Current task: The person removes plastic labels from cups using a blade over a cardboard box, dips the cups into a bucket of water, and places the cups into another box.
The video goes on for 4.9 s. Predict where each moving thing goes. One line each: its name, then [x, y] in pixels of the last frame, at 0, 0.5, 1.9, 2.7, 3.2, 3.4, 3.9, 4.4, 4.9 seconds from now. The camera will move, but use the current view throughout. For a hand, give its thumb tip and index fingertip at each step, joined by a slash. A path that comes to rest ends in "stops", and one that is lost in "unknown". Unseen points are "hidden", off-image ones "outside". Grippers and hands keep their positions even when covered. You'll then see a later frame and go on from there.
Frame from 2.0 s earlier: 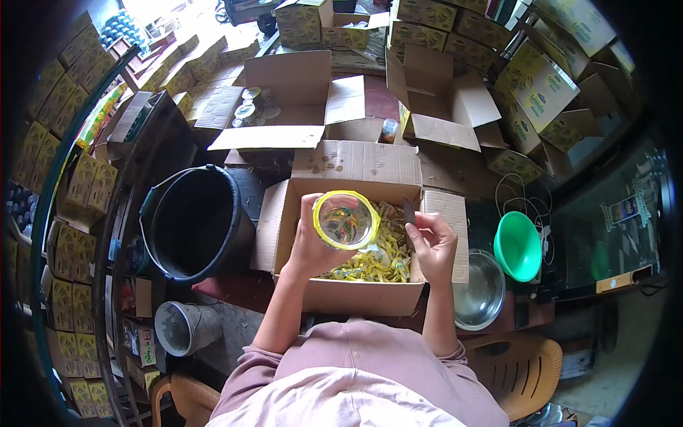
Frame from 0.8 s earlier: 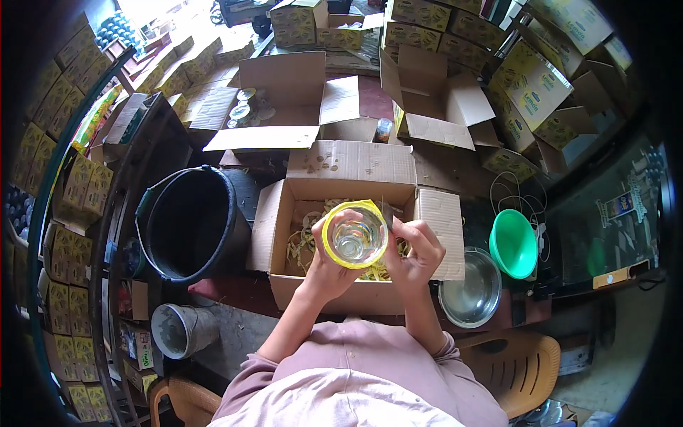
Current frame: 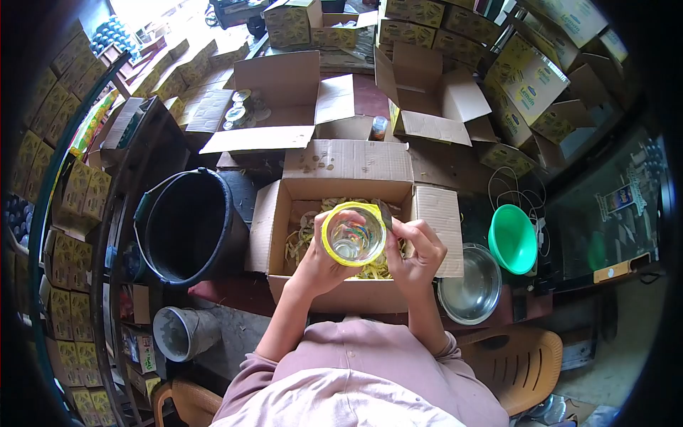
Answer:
left hand: [369, 261]/[347, 215] [365, 254]/[342, 208] [360, 262]/[357, 219] [366, 261]/[355, 215] [369, 265]/[361, 219] [366, 263]/[358, 215] [366, 271]/[365, 226] [365, 269]/[359, 216] [370, 258]/[347, 209]

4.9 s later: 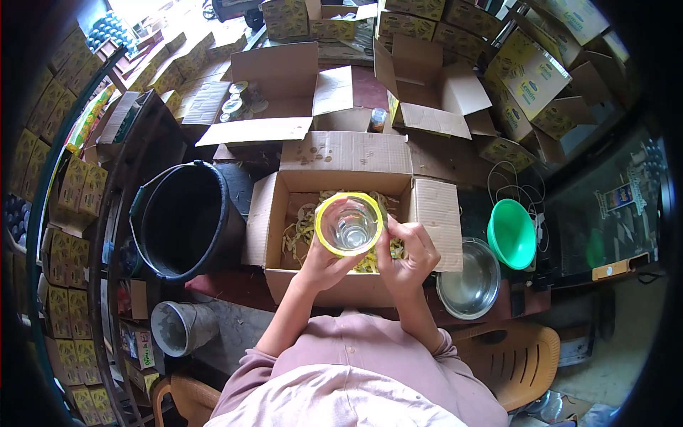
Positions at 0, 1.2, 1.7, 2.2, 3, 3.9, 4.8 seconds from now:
clear plastic cup with yellow rim: [349, 224] [353, 240] [346, 224] [350, 227] [353, 226] [349, 229] [351, 237]
left hand: [368, 252]/[345, 202] [366, 271]/[361, 216] [365, 249]/[342, 203] [371, 252]/[344, 207] [373, 254]/[348, 205] [362, 256]/[351, 206] [365, 265]/[355, 214]
right hand: [384, 229]/[389, 218] [382, 234]/[385, 221] [382, 241]/[388, 233] [382, 238]/[388, 227] [388, 241]/[395, 231] [383, 238]/[387, 227] [385, 238]/[390, 225]

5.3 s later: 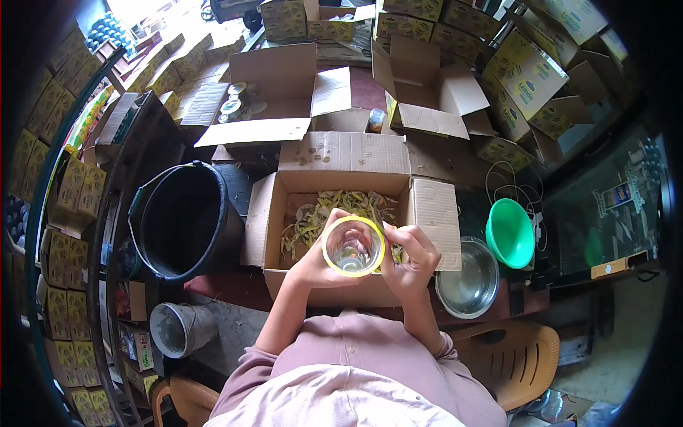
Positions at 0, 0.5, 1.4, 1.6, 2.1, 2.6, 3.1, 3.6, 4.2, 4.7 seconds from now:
clear plastic cup with yellow rim: [353, 247] [349, 227] [356, 249] [361, 243] [351, 227] [358, 240] [357, 238] [354, 233] [358, 247] [356, 250]
left hand: [369, 278]/[366, 226] [361, 256]/[351, 206] [364, 281]/[371, 235] [374, 272]/[363, 217] [366, 256]/[351, 209] [366, 265]/[365, 221] [363, 264]/[359, 215] [364, 269]/[356, 211] [361, 280]/[368, 228] [356, 281]/[363, 227]

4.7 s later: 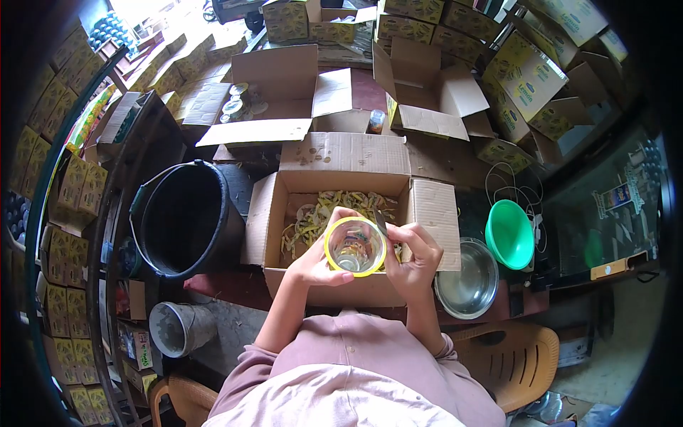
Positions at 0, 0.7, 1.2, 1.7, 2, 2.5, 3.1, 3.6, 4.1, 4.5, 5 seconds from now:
clear plastic cup with yellow rim: [355, 248] [343, 243] [335, 237] [322, 253] [323, 257] [321, 263] [311, 228] [259, 219] [273, 216] [291, 222] [295, 219]
small metal blade: [380, 222] [382, 246] [391, 225] [361, 244] [356, 247] [348, 243] [361, 196] [371, 215] [484, 271] [448, 276] hidden
left hand: [355, 278]/[363, 225] [358, 274]/[332, 208] [342, 261]/[328, 208] [329, 284]/[321, 224] [328, 290]/[325, 231] [324, 297]/[332, 242] [319, 262]/[322, 208] [275, 235]/[263, 196] [285, 233]/[274, 193] [299, 236]/[289, 194] [301, 233]/[292, 194]
right hand: [385, 239]/[386, 227] [381, 248]/[382, 218] [390, 240]/[395, 224] [361, 258]/[367, 249] [360, 260]/[360, 249] [352, 248]/[347, 236] [364, 211]/[369, 189] [376, 228]/[384, 201] [480, 270]/[501, 269] [443, 270]/[460, 264] [454, 281]/[455, 283]

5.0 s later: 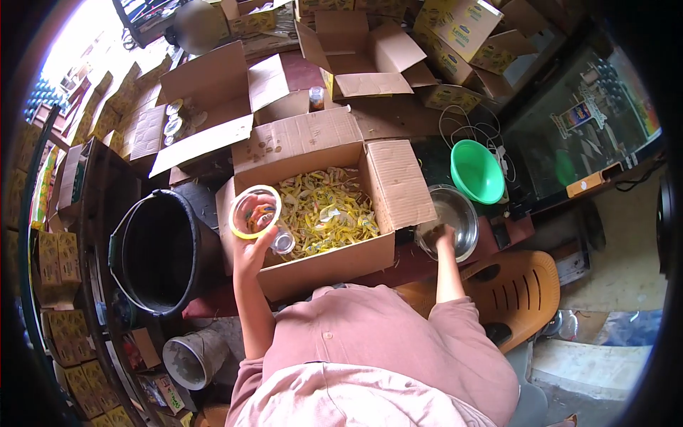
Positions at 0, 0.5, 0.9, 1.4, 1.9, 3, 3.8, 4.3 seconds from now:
clear plastic cup with yellow rim: [263, 218] [254, 210] [281, 208] [158, 242] [164, 248] [167, 254] [184, 250] [191, 257]
left hand: [272, 229]/[253, 194] [258, 213]/[236, 190] [257, 200]/[265, 191] [140, 259]/[140, 242] [148, 271]/[151, 249] [152, 314]/[176, 289] [121, 417]/[115, 409] [112, 382]/[107, 373]
right hand: [434, 230]/[435, 231] [441, 241]/[445, 224] [472, 227]/[471, 213] [451, 235]/[457, 221] [471, 216]/[479, 204] [166, 280]/[153, 253] [177, 278]/[165, 260] [187, 279]/[175, 260]

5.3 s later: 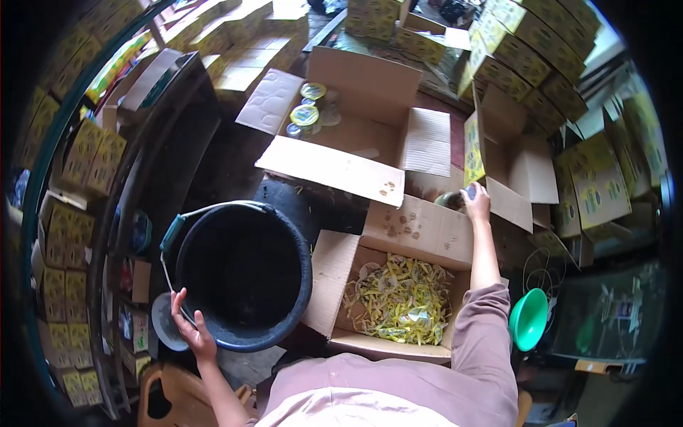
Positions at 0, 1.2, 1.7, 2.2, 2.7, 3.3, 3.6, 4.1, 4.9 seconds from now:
small metal blade: hidden hidden hidden hidden hidden hidden hidden [471, 350] [503, 355]
clear plastic cup with yellow sealed lid: [330, 117] [330, 117] [336, 117] [342, 116] [348, 115] [344, 233] [335, 345] [307, 360] [235, 290]
right hand: [462, 191]/[471, 183] [407, 114]/[417, 97] [303, 125]/[310, 110] [328, 107]/[331, 88] [354, 110]/[362, 96] [388, 255]/[386, 243] [369, 372]/[371, 354] [477, 351]/[479, 351] [505, 354]/[504, 352]

